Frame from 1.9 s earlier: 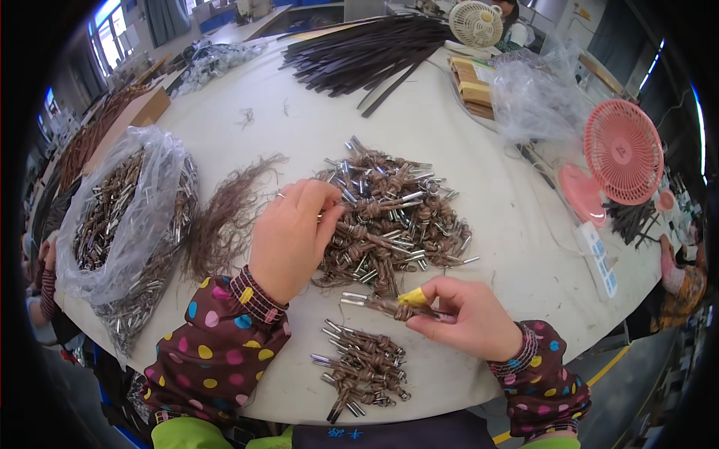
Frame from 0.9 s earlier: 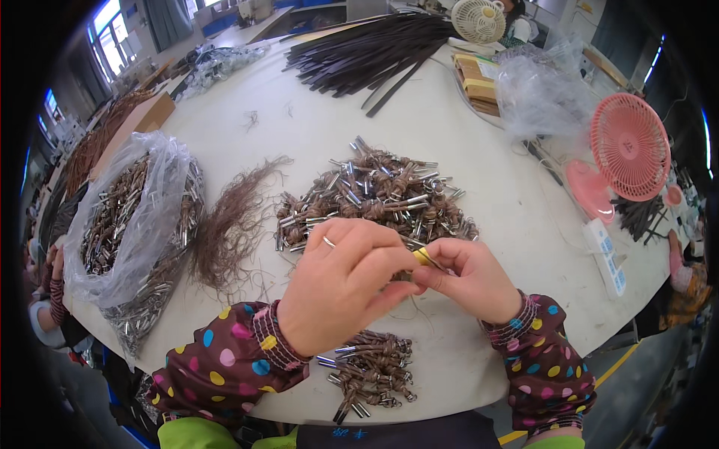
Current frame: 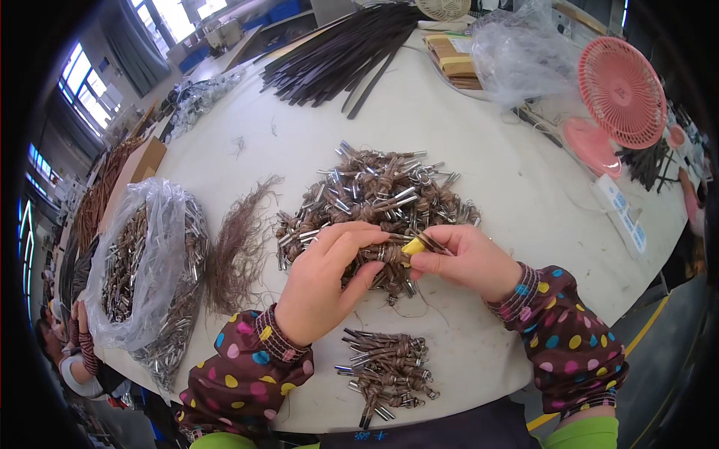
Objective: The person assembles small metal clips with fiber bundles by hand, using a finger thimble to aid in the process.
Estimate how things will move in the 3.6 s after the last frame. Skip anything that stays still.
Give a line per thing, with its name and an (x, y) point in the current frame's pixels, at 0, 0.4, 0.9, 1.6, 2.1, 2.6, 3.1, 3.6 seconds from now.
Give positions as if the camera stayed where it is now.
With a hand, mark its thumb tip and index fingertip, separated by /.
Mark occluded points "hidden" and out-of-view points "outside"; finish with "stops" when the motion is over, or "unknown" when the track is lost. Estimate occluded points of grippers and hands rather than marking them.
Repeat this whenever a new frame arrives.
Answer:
small metal thread snips: (433, 245) (426, 249) (437, 238) (429, 239) (435, 227) (423, 239) (424, 239) (422, 245)
knotted brown cord with metal tips: (391, 254) (388, 250) (396, 238) (393, 235) (398, 234) (390, 240) (391, 238) (385, 242)
left hand: (375, 262)/(383, 238) (378, 267)/(382, 239) (374, 263)/(371, 224) (372, 242)/(371, 228) (362, 263)/(366, 246) (382, 256)/(368, 225) (368, 240)/(375, 227) (359, 235)/(368, 227)
right hand: (411, 261)/(403, 260) (404, 263)/(408, 253) (410, 251)/(415, 250) (402, 242)/(402, 250) (411, 236)/(406, 250) (399, 247)/(398, 255) stops

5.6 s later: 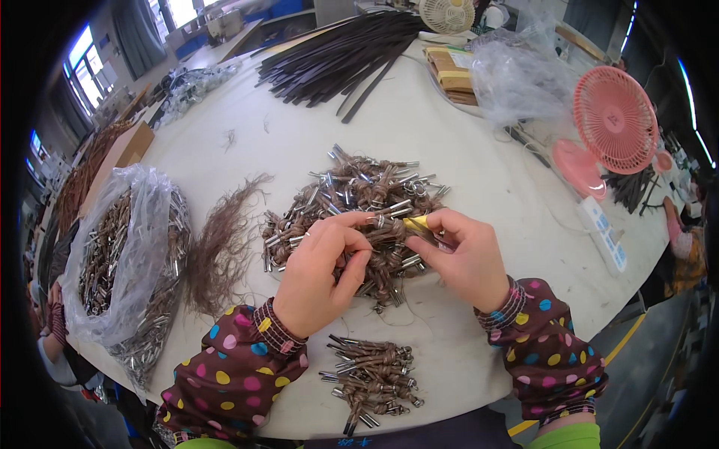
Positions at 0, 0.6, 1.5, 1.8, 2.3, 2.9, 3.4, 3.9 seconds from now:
small metal thread snips: (430, 233) (431, 232) (409, 254) (439, 238) (424, 248) (406, 260) (405, 266) (409, 266)
knotted brown cord with metal tips: (390, 230) (397, 233) (379, 256) (376, 256) (382, 261) (375, 258) (371, 251) (385, 264)
left hand: (357, 251)/(357, 243) (379, 278)/(379, 252) (362, 244)/(361, 240) (356, 242)/(358, 240) (362, 266)/(370, 251) (357, 241)/(357, 239) (370, 255)/(376, 252) (371, 273)/(373, 260)
right hand: (406, 250)/(416, 233) (404, 242)/(398, 237) (389, 265)/(385, 276) (408, 255)/(422, 240) (396, 267)/(412, 254) (391, 283)/(384, 253) (378, 273)/(390, 241) (389, 277)/(403, 254)

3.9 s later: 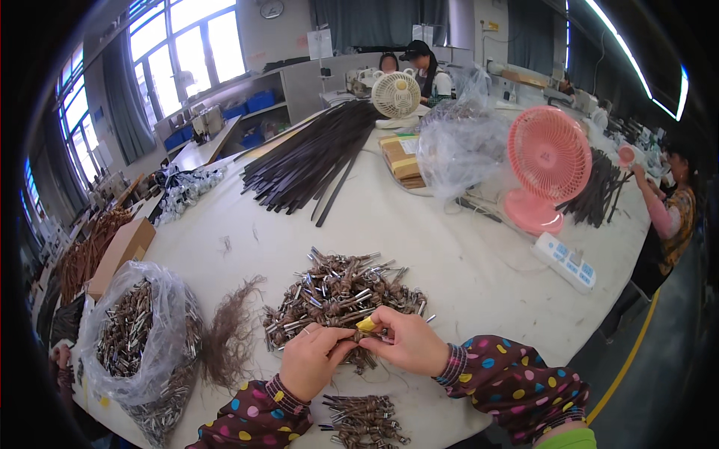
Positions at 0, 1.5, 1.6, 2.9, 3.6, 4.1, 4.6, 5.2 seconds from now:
small metal thread snips: (376, 335) hidden hidden (382, 324) (380, 333) (380, 335) (380, 338) (397, 367)
knotted brown cord with metal tips: (357, 336) (352, 335) (351, 335) (359, 335) (357, 337) (358, 341) (349, 340) (356, 358)
left hand: (348, 344)/(348, 334) (348, 340)/(345, 335) (348, 340)/(346, 335) (341, 347)/(350, 332) (343, 346)/(351, 336) (347, 348)/(351, 342) (342, 336)/(340, 329) (366, 360)/(359, 329)
right hand: (361, 345)/(371, 327) (376, 335)/(377, 331) (379, 334)/(376, 331) (367, 340)/(367, 335) (372, 346)/(384, 326) (376, 345)/(383, 334) (367, 353)/(370, 332) (384, 389)/(382, 368)

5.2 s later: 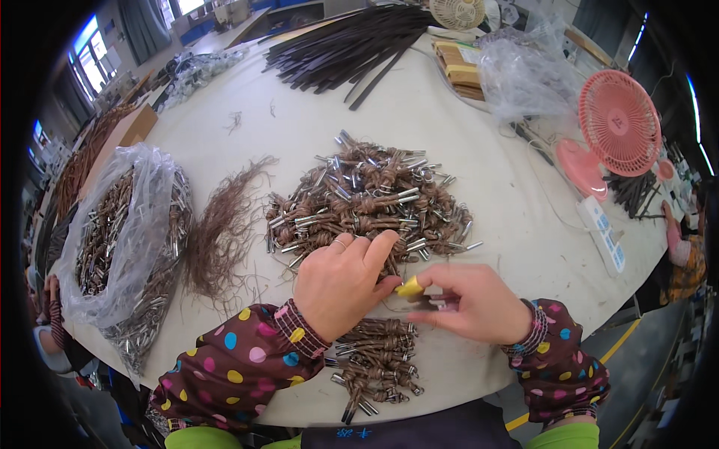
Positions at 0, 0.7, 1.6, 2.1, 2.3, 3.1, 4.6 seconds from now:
small metal thread snips: (433, 301) (418, 228) (420, 280) (426, 257) (423, 260) (422, 263) (454, 198)
knotted brown cord with metal tips: (389, 281) (393, 310) (380, 330) stops
knotted brown cord with metal tips: hidden hidden hidden (402, 263) (402, 263) (404, 263) (402, 235)
left hand: (390, 281)/(393, 241) (372, 269)/(373, 244) (347, 344)/(365, 312) (309, 309)/(346, 311) (218, 309)/(246, 303) (295, 319)/(298, 311) (379, 284)/(384, 228)
right hand: (411, 326)/(413, 298) (395, 238)/(409, 205) (400, 288)/(399, 255) (412, 265)/(423, 240) (409, 269)/(418, 243) (406, 270)/(415, 245) (416, 226)/(418, 188)

